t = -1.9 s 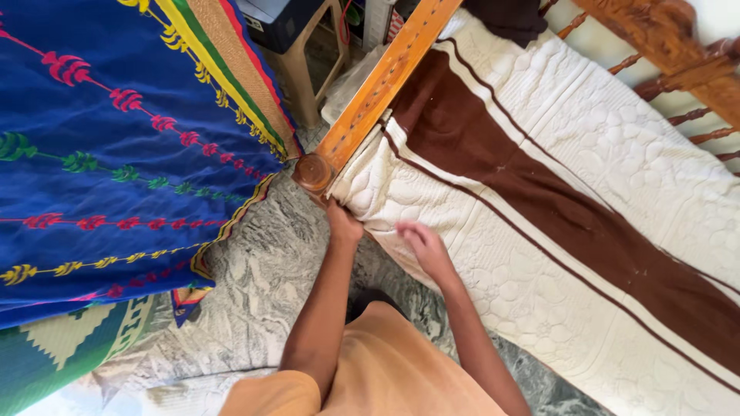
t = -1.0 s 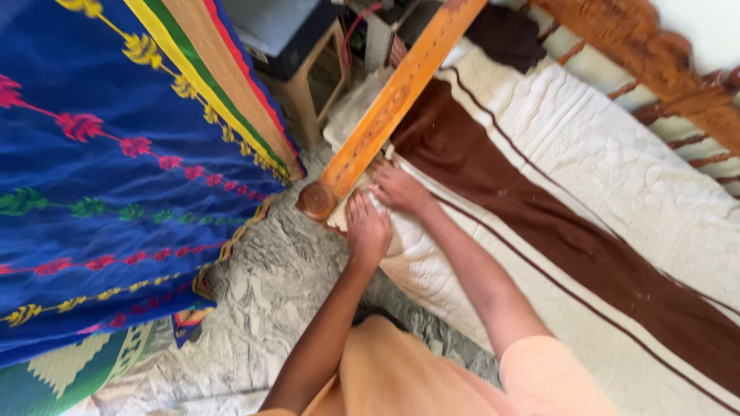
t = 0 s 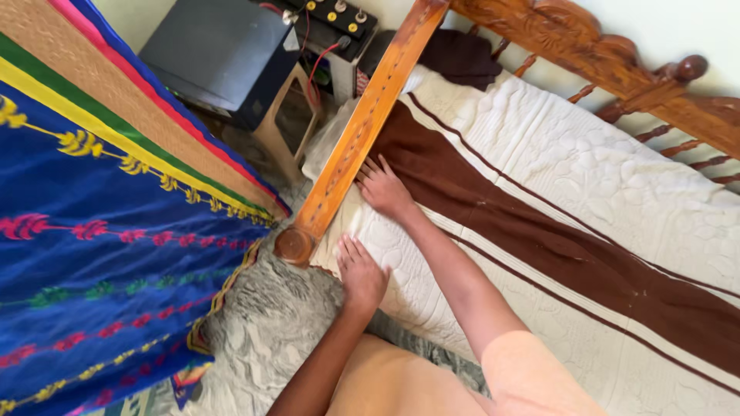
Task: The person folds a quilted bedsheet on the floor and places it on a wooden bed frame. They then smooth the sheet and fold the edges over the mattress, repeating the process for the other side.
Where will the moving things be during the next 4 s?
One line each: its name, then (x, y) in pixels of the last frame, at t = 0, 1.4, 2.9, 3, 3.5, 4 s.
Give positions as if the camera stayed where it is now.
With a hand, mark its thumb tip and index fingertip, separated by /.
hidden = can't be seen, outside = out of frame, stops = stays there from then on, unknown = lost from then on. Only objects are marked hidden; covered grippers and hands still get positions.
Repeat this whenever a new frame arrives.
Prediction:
dark brown cloth: (458, 58) (458, 58) (221, 6) (219, 33) (220, 44) (220, 44)
cream quilted bedsheet with brown stripe: (636, 291) (456, 23) stops
left hand: (389, 265)/(353, 238) (397, 121)/(392, 83) (386, 124)/(375, 92) (384, 130)/(371, 105) (385, 121)/(375, 86) (383, 129)/(376, 88)
right hand: (360, 185)/(357, 173) (473, 54)/(472, 41) (253, 1)/outside (250, 32)/(226, 11) (275, 50)/(265, 43) (418, 96)/(417, 77)

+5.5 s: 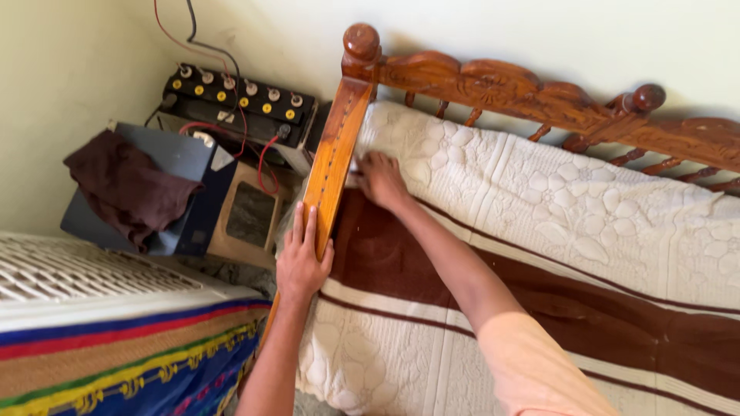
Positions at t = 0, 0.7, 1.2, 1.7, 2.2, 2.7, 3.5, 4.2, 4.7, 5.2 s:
cream quilted bedsheet with brown stripe: (659, 344) (679, 375) (679, 375) (694, 356) (669, 343) (656, 346) (590, 310) (579, 311) (556, 294) (521, 283)
left hand: (330, 242)/(312, 206) (366, 355)/(337, 335) (362, 374)/(328, 362) (351, 213)/(335, 183) (353, 218)/(334, 184) (352, 218)/(331, 182) (392, 217)/(358, 184) (577, 290)/(568, 250) (579, 296)/(566, 244) (625, 261)/(620, 223)
right hand: (359, 180)/(357, 160) (370, 279)/(364, 253) (383, 240)/(378, 226) (364, 180)/(365, 151) (358, 154)/(366, 115) (403, 123)/(409, 101) (553, 310)/(581, 291) (599, 294)/(615, 271) (581, 283)/(601, 256) (623, 261)/(637, 237)

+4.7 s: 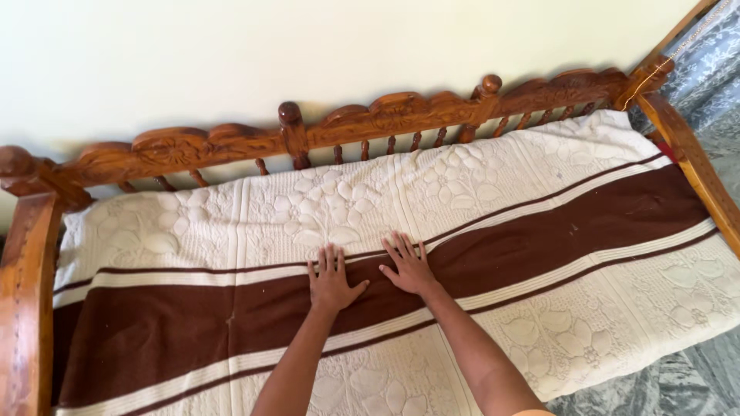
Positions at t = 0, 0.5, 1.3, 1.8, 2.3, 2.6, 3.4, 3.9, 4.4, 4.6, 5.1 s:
cream quilted bedsheet with brown stripe: (376, 289) (352, 296) (362, 292) (347, 291) (362, 273) (362, 273) (362, 273) (362, 273) (362, 273) (471, 192) (488, 181)
left hand: (367, 281)/(337, 245) (395, 234)/(378, 208) (417, 172)/(394, 144) (412, 171)/(390, 144) (420, 197)/(412, 173) (443, 247)/(433, 221) (551, 245)/(537, 209) (565, 203)/(538, 180) (569, 181)/(554, 147) (572, 179)/(556, 145) (574, 178)/(559, 142)
right hand: (381, 269)/(384, 239) (404, 234)/(406, 211) (450, 173)/(463, 152) (514, 161)/(526, 145) (492, 212)/(500, 190) (491, 233)/(497, 209) (586, 218)/(602, 197) (632, 172)/(640, 170) (629, 111)/(642, 95) (622, 106)/(631, 101) (625, 80)/(645, 74)

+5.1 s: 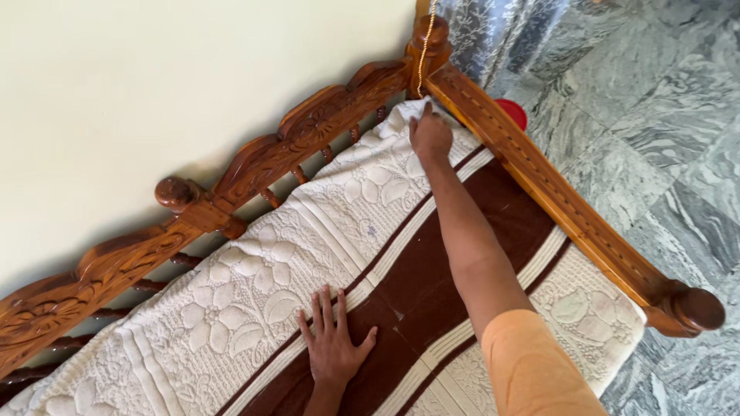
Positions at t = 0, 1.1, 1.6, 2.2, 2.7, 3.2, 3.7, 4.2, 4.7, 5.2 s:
cream quilted bedsheet with brown stripe: (266, 393) outside stops
left hand: (375, 327)/(338, 290) (374, 323)/(336, 288) outside/(264, 411) outside outside outside outside outside outside unknown
right hand: (412, 122)/(431, 105) (370, 196)/(376, 173) (306, 404)/(301, 377) outside outside outside outside outside outside outside

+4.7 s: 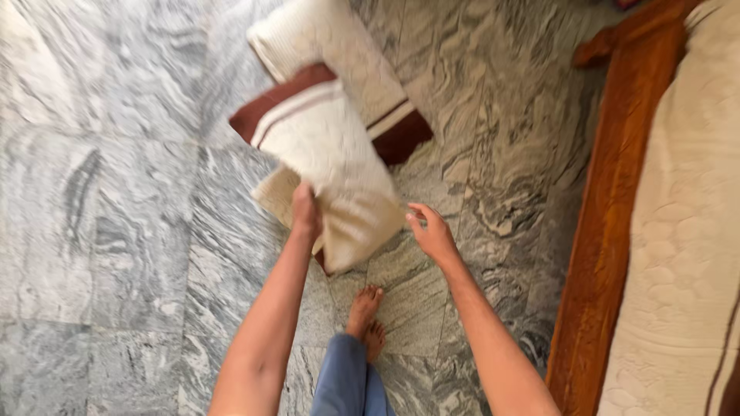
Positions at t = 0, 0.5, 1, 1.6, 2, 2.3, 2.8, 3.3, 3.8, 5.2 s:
loose-covered cream pillow with brown border: (324, 168) (366, 288) outside outside outside outside outside outside outside outside
left hand: (310, 179)/(319, 182) (272, 363)/(318, 343) outside unknown
right hand: (408, 217)/(410, 205) (437, 293)/(408, 292) outside unknown

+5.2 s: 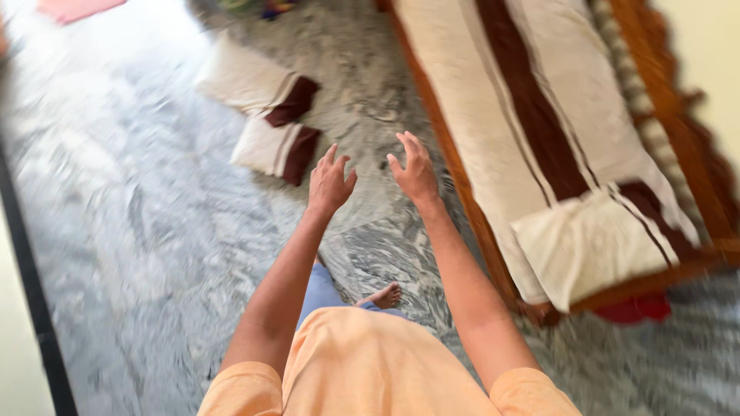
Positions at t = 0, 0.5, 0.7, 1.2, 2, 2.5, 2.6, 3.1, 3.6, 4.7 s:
large cream pillow with brown border: (257, 81) (257, 81) (257, 81) (257, 81) (268, 102) (263, 101) (269, 101) (319, 63) (345, 32) outside
small cream pillow with brown border: (275, 148) (275, 148) (275, 148) (275, 148) (275, 148) (292, 171) (284, 172) (236, 101) (233, 31) outside
left hand: (353, 172)/(347, 158) (235, 118)/(225, 108) (207, 83)/(199, 80) (204, 51)/(198, 53) (264, 120)/(246, 125) (266, 140)/(258, 142) (262, 140)/(254, 141) (217, 63)/(202, 64) outside outside
right hand: (390, 157)/(399, 134) (272, 86)/(273, 69) (253, 53)/(254, 39) (257, 21)/(256, 13) (274, 68)/(282, 52) (268, 74)/(271, 71) (273, 74)/(276, 70) (306, 35)/(313, 34) outside outside

